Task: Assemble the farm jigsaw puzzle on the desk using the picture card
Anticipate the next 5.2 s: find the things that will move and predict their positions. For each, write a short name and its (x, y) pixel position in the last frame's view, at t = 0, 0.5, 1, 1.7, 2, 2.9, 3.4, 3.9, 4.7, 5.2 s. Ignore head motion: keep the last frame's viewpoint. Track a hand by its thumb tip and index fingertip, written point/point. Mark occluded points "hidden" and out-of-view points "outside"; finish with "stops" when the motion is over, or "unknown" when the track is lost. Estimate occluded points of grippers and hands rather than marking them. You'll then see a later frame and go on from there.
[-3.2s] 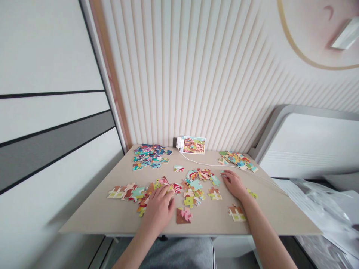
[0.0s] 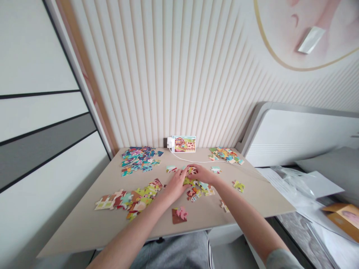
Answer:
bunch of colorful puzzle pieces: (191, 176) (217, 167) (241, 182) stops
bunch of puzzle pieces topped by a pale blue one: (200, 191) (200, 191) (200, 191) (196, 187) (197, 187) (192, 191) (197, 188) (236, 179) stops
left hand: (188, 184)/(189, 168) (189, 193)/(187, 178) (187, 189)/(186, 181) (185, 186)/(188, 179) (188, 185)/(191, 179) (192, 199)/(192, 180) (190, 192)/(191, 174) (181, 189)/(187, 178) (92, 199)/(93, 193) (114, 204)/(111, 190)
right hand: (188, 178)/(186, 168) (216, 165)/(218, 158) (241, 178)/(245, 174) (206, 190)/(209, 186) (208, 190)/(209, 184) (195, 196)/(192, 190) (203, 192)/(199, 185) (240, 181)/(245, 172) (234, 179)/(237, 174) (236, 181)/(236, 172)

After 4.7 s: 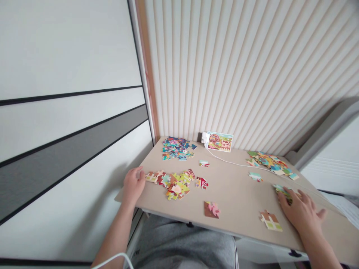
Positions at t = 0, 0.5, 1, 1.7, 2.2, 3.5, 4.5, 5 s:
fence puzzle piece: (151, 177) (154, 177) (152, 176) (154, 172) (151, 176) (248, 219) (259, 221) (255, 218)
left hand: (143, 171)/(143, 168) (156, 180)/(154, 169) (156, 179)/(151, 169) (152, 175)/(151, 172) (157, 178)/(152, 172) (251, 228)/(251, 215) (260, 228)/(256, 222) (216, 224)/(220, 214)
right hand: (281, 194)/(284, 189) (285, 197)/(286, 187) (286, 197)/(286, 189) (288, 221)/(282, 214) (270, 223)/(266, 213) (268, 227)/(262, 213) (269, 230)/(260, 220) (268, 228)/(260, 216)

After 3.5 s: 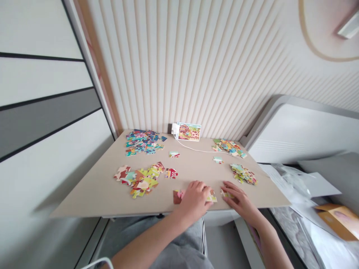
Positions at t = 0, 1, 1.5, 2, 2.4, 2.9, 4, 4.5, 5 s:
fence puzzle piece: (211, 197) (220, 196) (217, 194) stops
green and cream puzzle piece: hidden hidden hidden (143, 185) (143, 185) (143, 185) (146, 184) (148, 180) (148, 176)
left hand: (213, 203)/(213, 192) (220, 201)/(217, 197) (184, 208)/(188, 198) (186, 209)/(188, 196) (177, 203)/(182, 194) (132, 181)/(138, 170) (145, 188)/(151, 175) (143, 182)/(150, 171) (146, 174)/(148, 169)
right hand: (226, 198)/(222, 188) (226, 201)/(220, 194) (225, 199)/(220, 191) (232, 175)/(229, 173) (231, 178)/(229, 175) (229, 179)/(227, 177) stops

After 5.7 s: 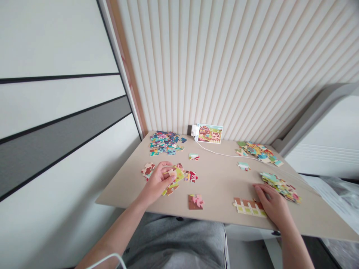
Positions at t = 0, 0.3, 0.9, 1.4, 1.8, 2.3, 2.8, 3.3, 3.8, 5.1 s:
green and cream puzzle piece: (174, 174) (172, 174) (182, 180) (202, 178) (208, 174) (204, 179) (194, 187) (194, 187) (195, 184) (195, 184)
left hand: (176, 176)/(172, 166) (175, 175)/(174, 170) (185, 187)/(185, 167) (190, 178)/(195, 166) (193, 182)/(195, 175) (184, 173)/(190, 171) (187, 199)/(190, 188) (192, 207)/(195, 199) (193, 206)/(198, 200) (199, 168)/(199, 168)
right hand: (257, 190)/(254, 188) (257, 190)/(254, 188) (232, 191)/(226, 187) (204, 177)/(203, 174) (210, 176)/(214, 165) (208, 179)/(207, 174) (198, 185)/(197, 182) (199, 185)/(197, 183) (203, 167)/(195, 162) (250, 186)/(245, 177)

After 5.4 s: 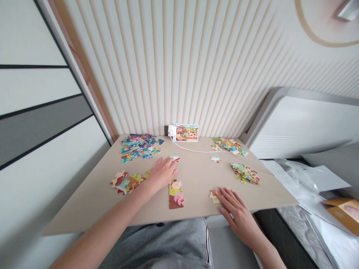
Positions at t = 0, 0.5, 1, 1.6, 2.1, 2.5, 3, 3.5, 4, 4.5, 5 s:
pale blue puzzle piece with red corner: hidden hidden hidden hidden hidden hidden (124, 185) (123, 184) (127, 179) (145, 173) (164, 173)
left hand: (176, 169)/(178, 166) (181, 196)/(186, 188) (179, 196)/(185, 186) (177, 198)/(179, 193) (177, 196)/(180, 194) (132, 191)/(139, 176) (128, 190)/(130, 175) (127, 189)/(126, 174) (133, 185)/(131, 170) (145, 179)/(150, 166) (164, 181)/(165, 161)
right hand: (223, 209)/(216, 193) (216, 179)/(212, 169) (208, 162)/(206, 159) (227, 160)/(222, 158) (228, 160)/(224, 160) (226, 160)/(222, 161) (224, 161)/(221, 162) (224, 162)/(220, 163) (223, 162)/(220, 164) (223, 162)/(220, 164) (216, 161)/(213, 163)

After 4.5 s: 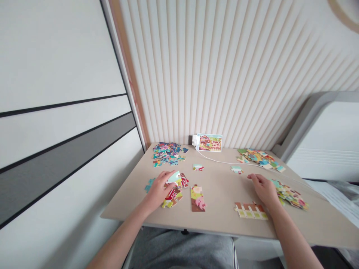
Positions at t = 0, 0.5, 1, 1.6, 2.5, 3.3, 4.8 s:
pale blue puzzle piece with red corner: (174, 178) (191, 180) (202, 187) (217, 178) (216, 167) stops
left hand: (173, 183)/(177, 172) (191, 187)/(191, 168) (198, 191)/(199, 170) (163, 192)/(160, 180) (193, 166)/(197, 164) (192, 167)/(197, 167) (158, 187)/(160, 180)
right hand: (252, 176)/(248, 178) (244, 174)/(240, 176) (207, 184)/(203, 180) (220, 177)/(219, 172) (218, 164)/(216, 163) (219, 164)/(217, 165) (216, 166)/(214, 163)

